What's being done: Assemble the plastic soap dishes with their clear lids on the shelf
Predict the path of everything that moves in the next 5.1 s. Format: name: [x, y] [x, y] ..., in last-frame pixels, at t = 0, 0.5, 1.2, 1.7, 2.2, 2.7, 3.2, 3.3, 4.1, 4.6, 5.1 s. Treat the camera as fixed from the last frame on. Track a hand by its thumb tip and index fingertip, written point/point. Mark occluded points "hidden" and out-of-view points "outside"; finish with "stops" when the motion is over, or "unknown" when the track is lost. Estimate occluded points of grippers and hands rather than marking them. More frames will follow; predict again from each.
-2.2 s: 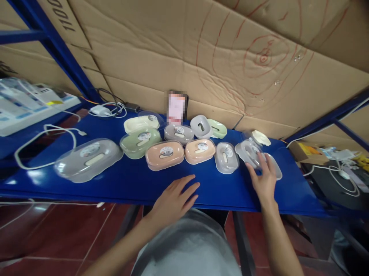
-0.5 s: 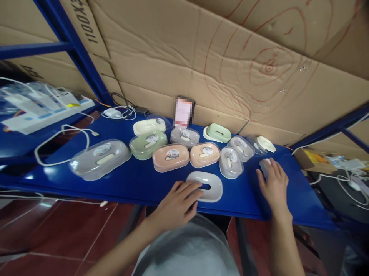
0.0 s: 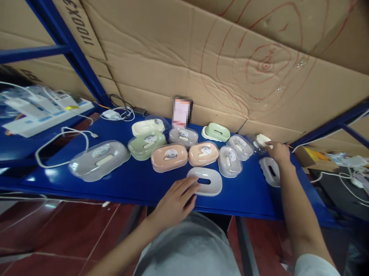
gray slotted soap tray: [205, 182] [192, 173] [206, 176] [205, 180] [200, 184] [202, 184] [202, 183] [202, 184] [203, 187] [203, 189] [284, 158]
cream soap dish base: [264, 140] [211, 186] [207, 190] [206, 182] [201, 185] [202, 184] [202, 183] [202, 184] hidden hidden hidden
clear lid with sticker: [255, 144] [255, 144] [255, 144] [255, 144] [255, 144] [255, 144] [254, 140] [257, 143] [204, 185] [203, 186] [284, 157]
left hand: [194, 196]/[201, 188] [184, 193]/[187, 186] [196, 196]/[201, 185] [196, 196]/[200, 190] [194, 197]/[195, 194] [196, 199]/[197, 195] [195, 199]/[197, 195] [195, 199]/[198, 195] [194, 199]/[196, 177] [194, 200]/[199, 179] [192, 194]/[198, 186]
right hand: [267, 141]/[267, 143] [211, 202]/[201, 196] [220, 193]/[215, 188] [214, 198]/[209, 187] [220, 138]/[217, 132] [218, 139]/[214, 137] [247, 136]/[248, 135] [252, 141]/[254, 138] [212, 201]/[204, 182] [209, 205]/[204, 184] [282, 159]/[291, 150]

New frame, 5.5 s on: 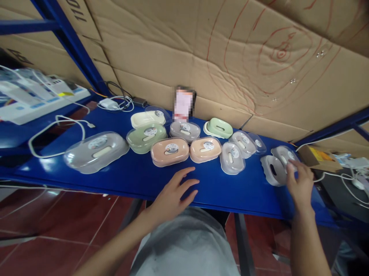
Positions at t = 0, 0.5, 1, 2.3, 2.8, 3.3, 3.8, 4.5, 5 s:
gray slotted soap tray: [273, 170] [238, 191] [206, 187] [192, 169] [192, 171] [193, 171] [205, 186] stops
cream soap dish base: [206, 129] [206, 129] [206, 129] [205, 190] [224, 203] [220, 199] [205, 203] [204, 185] [205, 184]
clear lid with sticker: [258, 143] [258, 143] [258, 143] [258, 143] [258, 143] [258, 143] [258, 143] [256, 142] [245, 162]
green slotted soap tray: [220, 127] [220, 127] [217, 127] [225, 193] [253, 177] [260, 176] stops
left hand: [194, 190]/[199, 183] [199, 204]/[209, 193] [200, 203]/[205, 193] [193, 187]/[198, 178] [203, 205]/[210, 201] [189, 191]/[198, 181] [202, 204]/[206, 194] [193, 197]/[198, 194] [195, 196]/[201, 177]
right hand: [282, 167]/[284, 159] [238, 215]/[231, 212] [223, 136]/[218, 130] [229, 207]/[223, 196] [250, 193]/[251, 181] [229, 212]/[227, 195] [207, 207]/[206, 189] [253, 147]/[256, 140] [250, 179]/[253, 165]

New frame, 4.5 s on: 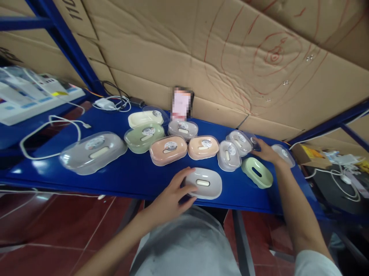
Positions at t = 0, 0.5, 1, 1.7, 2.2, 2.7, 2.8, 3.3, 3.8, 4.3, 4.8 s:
gray slotted soap tray: [204, 183] [205, 182] [204, 182] [203, 184] [225, 135] [213, 128] stops
clear lid with sticker: [253, 141] [242, 160] [205, 179] [204, 182] [226, 132] [214, 126] stops
green slotted soap tray: [257, 172] [257, 172] [257, 172] [257, 172] [257, 172] [257, 172] [257, 172] [256, 164] [261, 164] [261, 164] [230, 180]
cream soap dish base: [144, 119] [144, 119] [144, 119] [144, 119] [144, 119] [147, 118] [148, 119] [146, 111] [196, 183] [180, 184] [190, 189]
clear lid with sticker: [156, 114] [156, 114] [156, 114] [156, 114] [156, 114] [157, 115] [156, 115] [155, 106] [212, 177] [215, 171] [215, 171]
left hand: [193, 195]/[197, 192] [194, 194]/[200, 176] [194, 194]/[198, 174] [196, 197]/[198, 175] [160, 151]/[165, 136] [145, 126]/[154, 111] [148, 127]/[154, 112] [150, 128]/[151, 99] [190, 197]/[201, 174] [172, 200]/[181, 184] [183, 204]/[188, 177]
right hand: [249, 146]/[252, 139] [247, 176]/[250, 163] [214, 197]/[210, 180] [210, 198]/[205, 182] [227, 148]/[228, 130] [221, 134]/[218, 125] [231, 145]/[226, 135] [255, 175]/[255, 164] [212, 202]/[209, 187] [235, 184]/[234, 171] [234, 198]/[234, 189]

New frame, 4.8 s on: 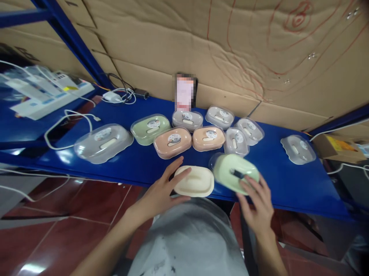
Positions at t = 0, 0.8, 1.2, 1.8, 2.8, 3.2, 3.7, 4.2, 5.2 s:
green slotted soap tray: [236, 173] [193, 180] [192, 182] [193, 183] [197, 173] stops
clear lid with sticker: [216, 162] [225, 169] [193, 179] [193, 180] [199, 171] stops
gray slotted soap tray: [250, 131] [250, 131] [250, 131] [250, 131] [250, 131] [250, 131] [250, 131] [250, 128] [261, 125]
clear lid with sticker: [251, 129] [251, 129] [251, 129] [251, 129] [251, 129] [247, 130] [249, 129] [262, 127] [271, 129]
green slotted soap tray: [150, 130] [150, 130] [150, 130] [150, 130] [150, 130] [150, 130] [164, 113] [162, 112] [158, 109]
clear lid with sticker: [152, 126] [152, 126] [152, 126] [152, 126] [152, 126] [156, 121] [161, 107] [146, 100] [145, 99]
left hand: [187, 195]/[191, 169] [182, 195]/[189, 172] [186, 197]/[186, 165] [187, 199]/[189, 167] [178, 183]/[184, 171] [153, 131]/[152, 118] [162, 115]/[161, 105] [164, 124]/[162, 114] [178, 124]/[185, 115]
right hand: [240, 192]/[241, 183] [227, 185]/[228, 170] [204, 198]/[194, 187] [205, 196]/[194, 188] [215, 179]/[210, 162] [248, 127]/[247, 122] [256, 128]/[254, 122] [246, 135]/[245, 131] [221, 123]/[221, 111]

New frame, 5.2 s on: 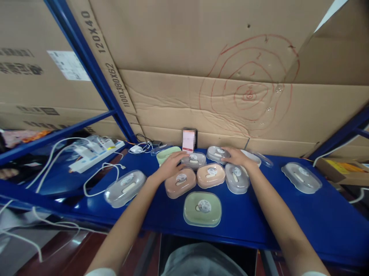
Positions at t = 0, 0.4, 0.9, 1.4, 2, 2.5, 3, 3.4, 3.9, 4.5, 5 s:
clear lid with sticker: [218, 153] [218, 153] [218, 153] [218, 153] [218, 151] [226, 151] stops
gray slotted soap tray: [195, 161] [195, 161] [195, 161] [204, 163] [204, 164] [200, 161] [208, 152] [202, 151] stops
clear lid with sticker: [194, 158] [196, 159] [196, 159] [181, 160] stops
clear lid with sticker: [181, 179] [181, 179] [181, 179] [181, 179] [181, 179] [181, 179] [181, 179] [181, 182] [177, 165] [158, 169] [158, 169]
clear lid with sticker: [212, 172] [212, 172] [212, 172] [212, 172] [212, 172] [212, 172] [212, 172] [215, 178] [219, 163] [238, 171] hidden
left hand: [184, 164]/[189, 156] [192, 162]/[193, 157] [195, 169]/[198, 167] [201, 170]/[202, 167] [200, 162]/[201, 161] [202, 173]/[209, 171] [201, 158]/[203, 154] [198, 173]/[204, 167] [183, 173]/[182, 159] [177, 183]/[183, 172] [181, 185]/[183, 182]
right hand: [221, 158]/[219, 148] [211, 158]/[207, 159] [206, 165]/[197, 155] [223, 160]/[218, 157] [221, 154]/[219, 152] [228, 159]/[223, 161] [212, 159]/[208, 161] [214, 174]/[211, 168] [219, 174]/[210, 155] [221, 191]/[211, 185] [220, 178]/[205, 180]

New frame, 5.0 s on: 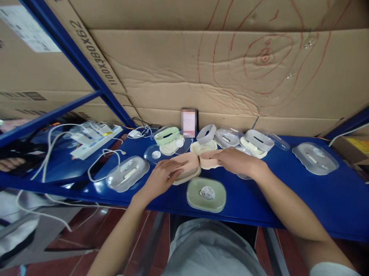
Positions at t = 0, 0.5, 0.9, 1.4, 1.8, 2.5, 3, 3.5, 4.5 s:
gray slotted soap tray: [315, 159] [315, 159] [315, 159] [315, 159] [315, 159] [315, 159] [315, 159] [315, 159] [298, 160]
clear lid with sticker: [316, 157] [316, 157] [316, 157] [316, 157] [316, 157] [316, 157] [316, 157] [316, 157] [299, 158]
green slotted soap tray: [206, 195] [206, 195] [206, 195] [206, 195] [206, 195] [206, 195] [210, 187] [210, 187] [212, 156]
cream soap dish base: hidden hidden hidden hidden hidden hidden hidden [208, 198] [222, 186]
clear lid with sticker: [208, 192] [208, 192] [208, 192] [208, 192] [215, 190] [221, 187] [218, 174] [208, 161] hidden
peach slotted soap tray: [186, 165] [167, 124] [169, 130] [166, 132] stops
peach slotted soap tray: [210, 159] [210, 149] [223, 136] [220, 140] stops
gray slotted soap tray: [245, 165] [245, 165] [245, 165] [245, 165] [245, 165] [246, 158] [246, 161] stops
clear lid with sticker: [246, 168] [246, 168] [246, 168] [248, 161] [249, 165] [253, 152] [255, 149] stops
left hand: [182, 170]/[185, 167] [168, 132]/[166, 129] [173, 134]/[174, 130] [209, 214]/[222, 183] [213, 210]/[226, 183] [217, 206]/[228, 185] [222, 187]/[224, 168] [212, 172]/[219, 162] [216, 200]/[218, 198]
right hand: [224, 162]/[208, 164] [224, 149]/[208, 145] [230, 140]/[225, 141] [253, 163]/[253, 156] [256, 174]/[257, 161] [252, 172]/[251, 162] [233, 198]/[227, 184] [219, 200]/[211, 188] [305, 159]/[311, 155]

